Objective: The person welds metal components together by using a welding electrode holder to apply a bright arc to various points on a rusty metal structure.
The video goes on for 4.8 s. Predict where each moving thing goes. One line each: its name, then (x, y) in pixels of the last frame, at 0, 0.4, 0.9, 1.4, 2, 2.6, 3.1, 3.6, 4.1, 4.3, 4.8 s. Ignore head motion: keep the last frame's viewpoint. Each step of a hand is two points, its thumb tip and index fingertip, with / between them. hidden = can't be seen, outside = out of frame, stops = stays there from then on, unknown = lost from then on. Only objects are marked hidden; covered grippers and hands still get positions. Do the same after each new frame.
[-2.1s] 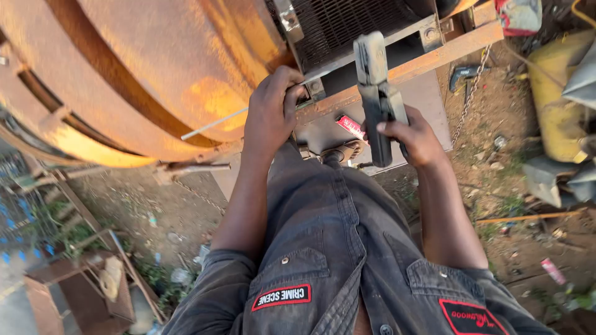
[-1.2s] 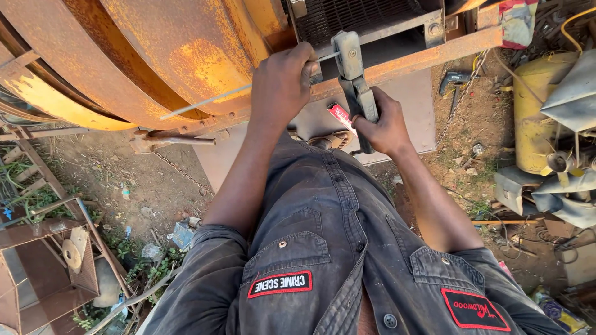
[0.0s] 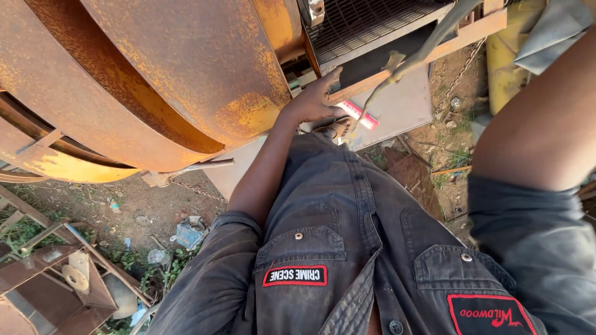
grey and black welding electrode holder: (480, 40) (493, 36) (508, 30) (387, 47) (384, 39) (384, 36) (383, 35) (382, 34) (386, 19) (390, 8) outside
grey welding cable with yellow tape: (377, 91) (374, 67) (352, 101) (339, 98) (342, 107) (342, 107) (341, 107) (342, 106) (346, 104) (347, 103) (355, 94)
left hand: (344, 116)/(339, 67) (365, 97)/(374, 90) (332, 113)/(329, 125) (326, 109)/(319, 125) (330, 114)/(326, 130) (329, 116)/(327, 128) (329, 116)/(329, 124) (330, 116)/(329, 128) (331, 115)/(330, 128) (330, 116)/(327, 132) (322, 114)/(315, 124)
right hand: (501, 79)/(509, 41) (479, 82)/(503, 47) (462, 73)/(513, 29) (353, 78)/(391, 53) (348, 72)/(386, 43) (349, 70)/(387, 42) (347, 71)/(386, 40) (348, 70)/(386, 39) (354, 62)/(395, 24) (362, 56)/(396, 19) (376, 21)/outside

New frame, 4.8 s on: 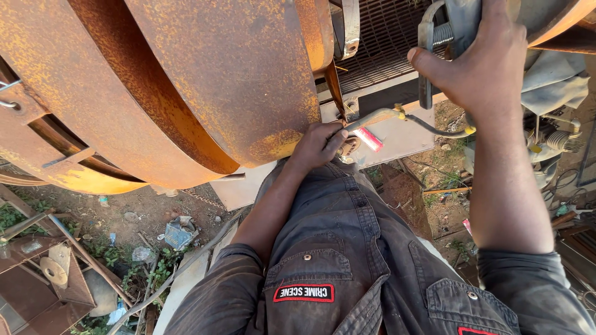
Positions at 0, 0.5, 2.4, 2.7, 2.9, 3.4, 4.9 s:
grey and black welding electrode holder: (458, 22) (460, 20) outside outside outside (444, 19) (437, 13)
grey welding cable with yellow tape: (380, 114) (385, 111) (388, 111) (392, 104) (392, 102) (381, 110) (377, 112)
right hand: (423, 53)/outside (426, 47)/(464, 8) (461, 7)/outside (430, 12)/outside (419, 32)/outside (407, 65)/(452, 34) (403, 58)/(444, 23)

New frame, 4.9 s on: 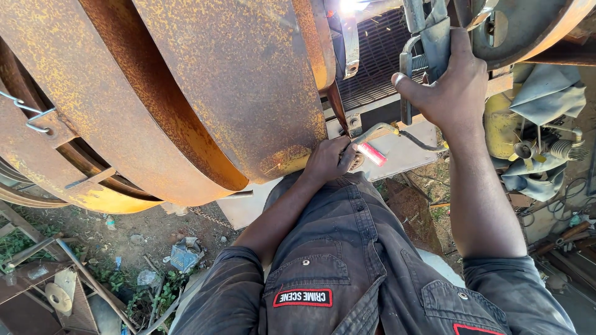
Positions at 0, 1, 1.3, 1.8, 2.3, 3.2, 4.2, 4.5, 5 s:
grey and black welding electrode holder: (429, 37) (420, 38) (420, 39) (418, 42) (418, 45) (418, 42) (415, 43) stops
right hand: (400, 78)/(436, 46) (393, 76)/(429, 45) (392, 78)/(428, 50) (389, 82)/(430, 36) (387, 84)/(426, 49) (388, 82)/(428, 41) (385, 82)/(425, 40) (385, 81)/(422, 47) (384, 80)/(421, 42)

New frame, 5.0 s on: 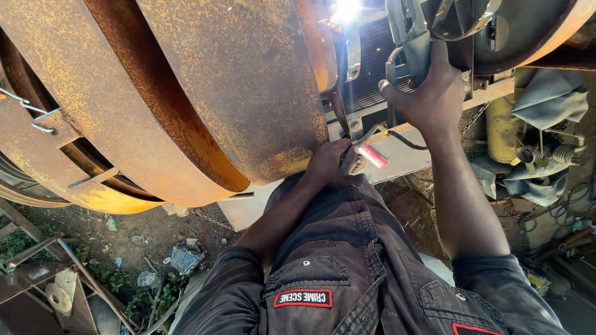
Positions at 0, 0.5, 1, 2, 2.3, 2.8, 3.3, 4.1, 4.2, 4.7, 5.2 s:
grey and black welding electrode holder: (413, 44) (411, 43) (408, 42) (402, 42) (405, 42) (405, 43) (404, 42) (400, 40) (401, 39) stops
right hand: (384, 84)/(421, 46) (382, 81)/(420, 52) (380, 81)/(419, 50) (378, 82)/(413, 52) (379, 83)/(414, 56) (379, 84)/(415, 52) stops

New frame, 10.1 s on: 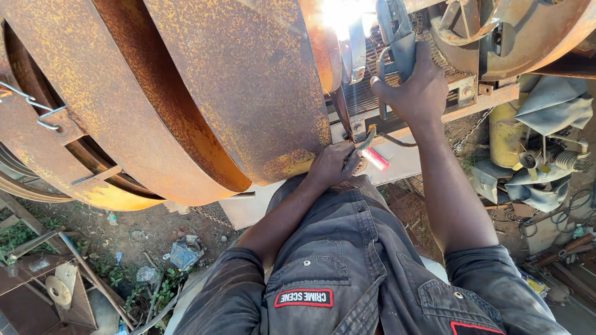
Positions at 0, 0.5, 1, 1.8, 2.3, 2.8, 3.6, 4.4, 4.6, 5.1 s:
grey and black welding electrode holder: (400, 43) (403, 42) (400, 41) (399, 39) (399, 36) stops
right hand: (376, 82)/(408, 57) (378, 81)/(409, 55) (375, 80)/(408, 53) (376, 80)/(408, 51) (376, 78)/(410, 48) (376, 72)/(411, 42) (373, 70)/(409, 42) (375, 69)/(403, 46) (375, 69)/(403, 48) (374, 71)/(403, 52)

